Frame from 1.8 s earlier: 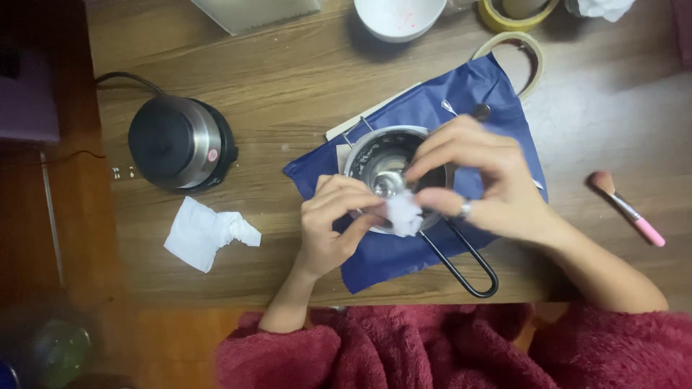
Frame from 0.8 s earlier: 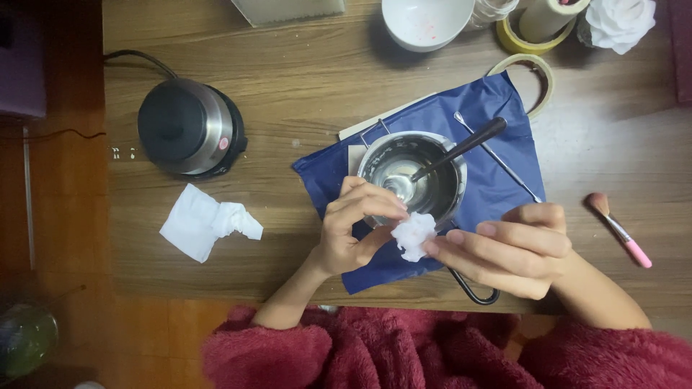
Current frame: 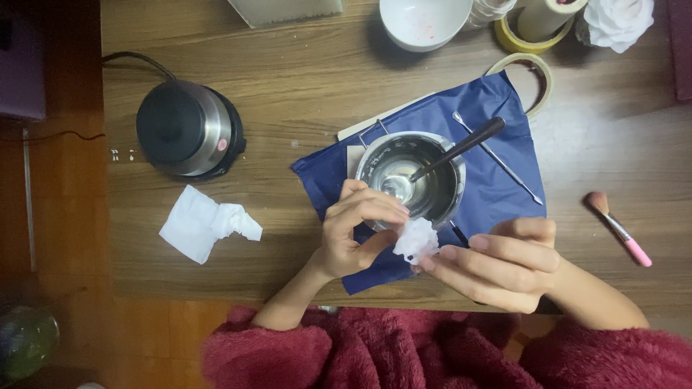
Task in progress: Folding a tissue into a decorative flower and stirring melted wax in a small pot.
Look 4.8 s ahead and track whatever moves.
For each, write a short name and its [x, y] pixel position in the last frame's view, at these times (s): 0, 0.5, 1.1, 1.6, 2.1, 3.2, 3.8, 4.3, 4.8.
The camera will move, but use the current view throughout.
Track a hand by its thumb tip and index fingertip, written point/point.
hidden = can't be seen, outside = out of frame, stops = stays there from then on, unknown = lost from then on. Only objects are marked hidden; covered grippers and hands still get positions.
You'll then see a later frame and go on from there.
small white flower: [416, 240] [415, 241] [411, 234] [411, 229] [407, 220] [384, 174] [392, 169] [399, 176] [399, 177]
left hand: [401, 229]/[401, 224] [402, 229]/[400, 224] [398, 228]/[393, 220] [396, 225]/[391, 216] [389, 208]/[387, 205] [363, 188]/[371, 184] [371, 186]/[370, 176] [376, 193]/[377, 183] [375, 192]/[377, 185]
right hand: [440, 244]/[430, 259] [435, 244]/[429, 260] [440, 242]/[424, 250] [425, 244]/[429, 254] [476, 235]/[455, 220] [431, 170]/[415, 172] [418, 184]/[425, 167] [414, 191]/[421, 175] [412, 193]/[420, 178]

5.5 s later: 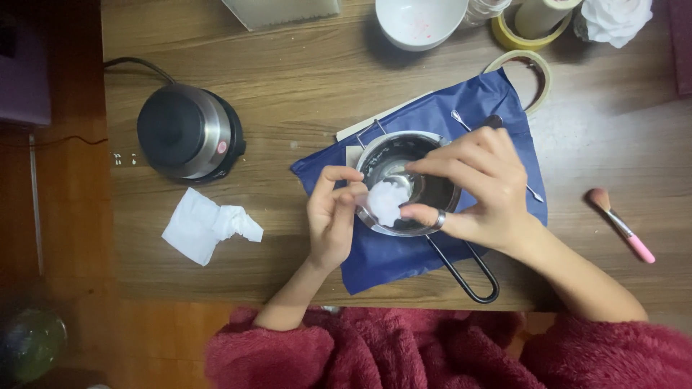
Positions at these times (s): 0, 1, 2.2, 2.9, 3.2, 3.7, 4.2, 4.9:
small white flower: [386, 202] [409, 222] [392, 235] [371, 223] [366, 219] [366, 218] [371, 214] [361, 202]
metal spoon: [492, 123] [492, 123] [492, 123] [492, 123] [492, 123] [492, 123] [443, 158] [451, 155]
left hand: [347, 196]/[358, 181] [392, 219]/[393, 199] [413, 245]/[404, 211] [393, 242]/[395, 212] [396, 242]/[398, 206] [393, 220]/[392, 204] [366, 206]/[372, 186] [353, 203]/[353, 190]
right hand: [400, 216]/[412, 170] [410, 232]/[412, 205] [411, 233]/[404, 221] [390, 224]/[396, 219] [390, 224]/[396, 217] [393, 212]/[390, 201] [487, 124]/[495, 79] [476, 134]/[477, 139]

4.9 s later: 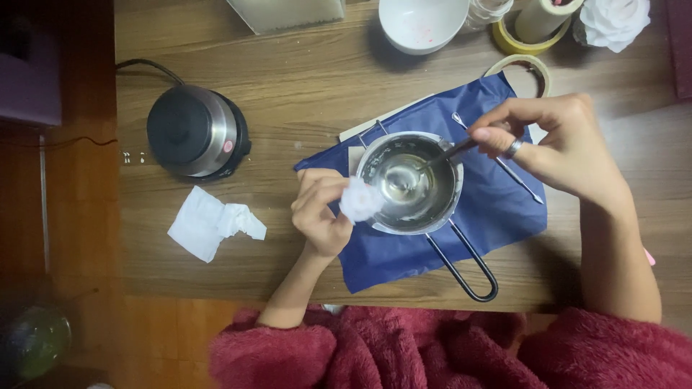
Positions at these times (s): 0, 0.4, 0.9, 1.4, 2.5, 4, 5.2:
small white flower: [361, 200] [338, 164] [330, 163] [334, 155] [350, 142] [321, 129] [321, 131]
metal spoon: [449, 155] [443, 142] [436, 142] [427, 162] [431, 171] [433, 154] [429, 159]
left hand: [353, 201]/[354, 189] [346, 180]/[352, 172] [330, 178]/[337, 167] [334, 171]/[336, 166] [342, 159]/[357, 156] [318, 146]/[333, 142] [317, 149]/[332, 146]
right hand: [474, 135]/[475, 140] [475, 112]/[472, 118] [472, 111]/[466, 121] [468, 127]/[461, 143] [484, 125]/[471, 123] [494, 99]/[481, 99] [496, 102]/[487, 105]

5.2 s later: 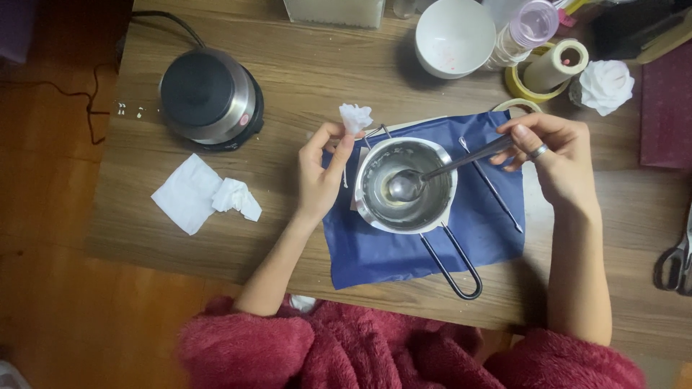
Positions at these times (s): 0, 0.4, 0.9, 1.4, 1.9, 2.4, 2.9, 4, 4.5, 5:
small white flower: [355, 119] [355, 119] [359, 124] [367, 131] [389, 176] [395, 196] [401, 203] [397, 197] [400, 200] [409, 210]
metal spoon: [452, 165] [439, 169] [465, 135] stops
left hand: [349, 135]/[360, 137] [350, 136]/[359, 137] [355, 141]/[362, 142] [361, 147]/[365, 150] [389, 181]/[384, 171] [386, 185]/[391, 179] [389, 185]/[394, 181] [393, 228]/[397, 200] [377, 222]/[361, 180] [400, 206]/[398, 185]
right hand: [512, 129]/[501, 131] [486, 140]/[479, 137] [588, 296]/[589, 318] unknown

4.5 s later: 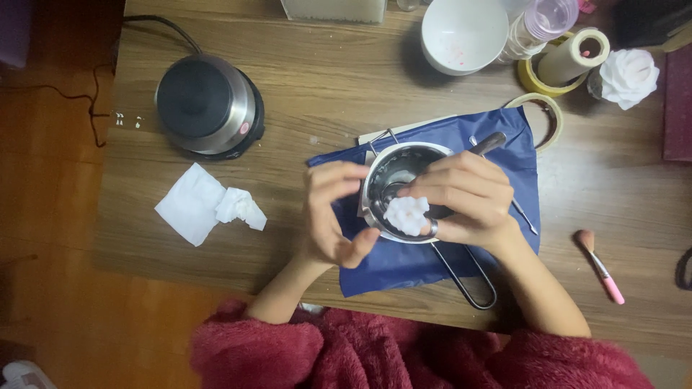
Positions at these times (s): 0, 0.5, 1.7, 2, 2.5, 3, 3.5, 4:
small white flower: [407, 214] [416, 224] [408, 184] [412, 179] [400, 179] [375, 191] [373, 193] [372, 199]
left hand: [382, 237]/[365, 193] [406, 219]/[404, 197] [400, 206]/[395, 207] [402, 210]/[399, 204] [404, 207]/[388, 196] [395, 204]/[386, 199] [393, 209]/[389, 207] [390, 217]/[389, 212]
right hand: [410, 223]/[404, 197] [408, 230]/[405, 204] [399, 206]/[408, 198] [403, 202]/[413, 199] [401, 200]/[413, 201] [391, 206]/[397, 200] [392, 209]/[393, 212] [392, 212]/[390, 219]

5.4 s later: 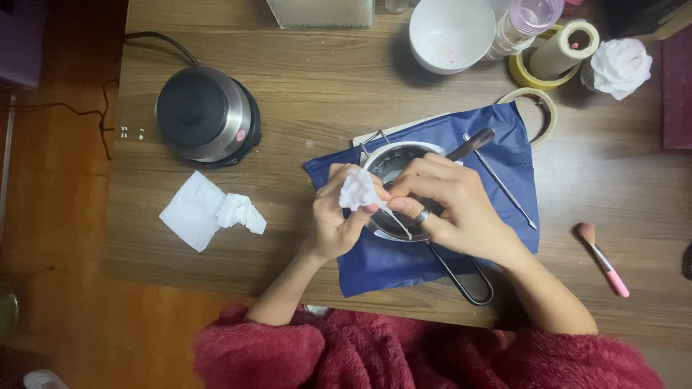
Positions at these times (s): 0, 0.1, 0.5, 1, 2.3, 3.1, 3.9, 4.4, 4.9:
small white flower: [360, 190] [360, 189] [368, 181] [348, 184] [364, 172] [354, 169] [365, 192] [356, 183] [362, 184]
left hand: [376, 203]/[380, 202] [377, 202]/[380, 200] [387, 195]/[382, 189] [368, 195]/[375, 193] [382, 188]/[378, 187] [373, 187]/[377, 188] [377, 191]/[380, 205] [375, 193]/[378, 199] [386, 194]/[379, 201]
right hand: [387, 198]/[390, 207] [386, 201]/[388, 203] [402, 205]/[398, 202] [393, 187]/[390, 193] [394, 195]/[391, 194] [426, 204]/[438, 210] [386, 203]/[385, 203] [384, 197]/[378, 204] [395, 204]/[390, 197]

